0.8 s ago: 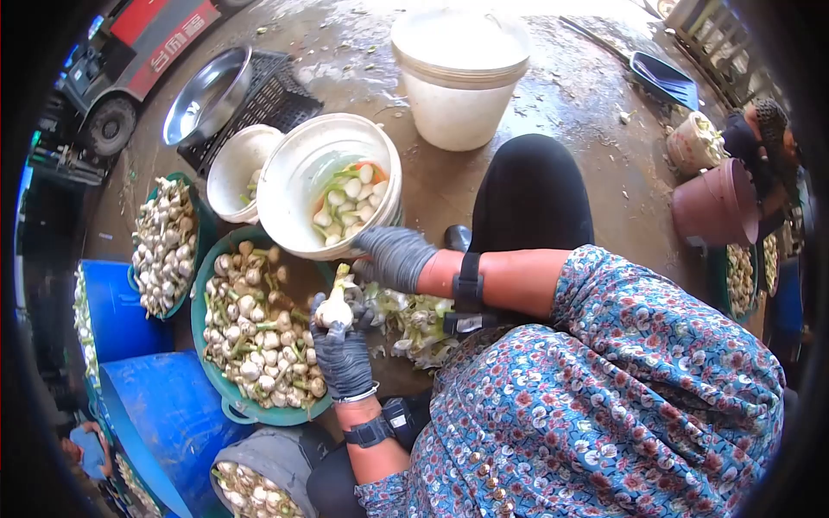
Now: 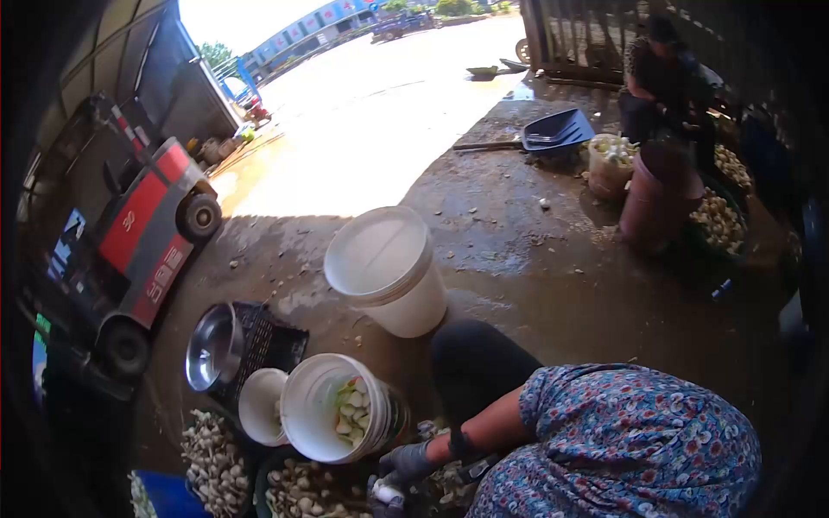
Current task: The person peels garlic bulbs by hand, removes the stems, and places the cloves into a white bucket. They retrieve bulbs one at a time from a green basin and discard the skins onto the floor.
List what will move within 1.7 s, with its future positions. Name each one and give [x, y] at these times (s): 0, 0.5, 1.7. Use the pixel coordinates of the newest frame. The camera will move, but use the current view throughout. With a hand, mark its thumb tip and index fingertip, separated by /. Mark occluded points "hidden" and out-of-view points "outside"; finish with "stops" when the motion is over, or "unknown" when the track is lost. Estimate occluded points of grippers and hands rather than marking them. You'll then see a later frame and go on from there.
left hand: [395, 485]/[378, 469] [374, 502]/[377, 493] outside
right hand: [388, 484]/[387, 476] [379, 500]/[384, 491] [323, 492]/[330, 489]

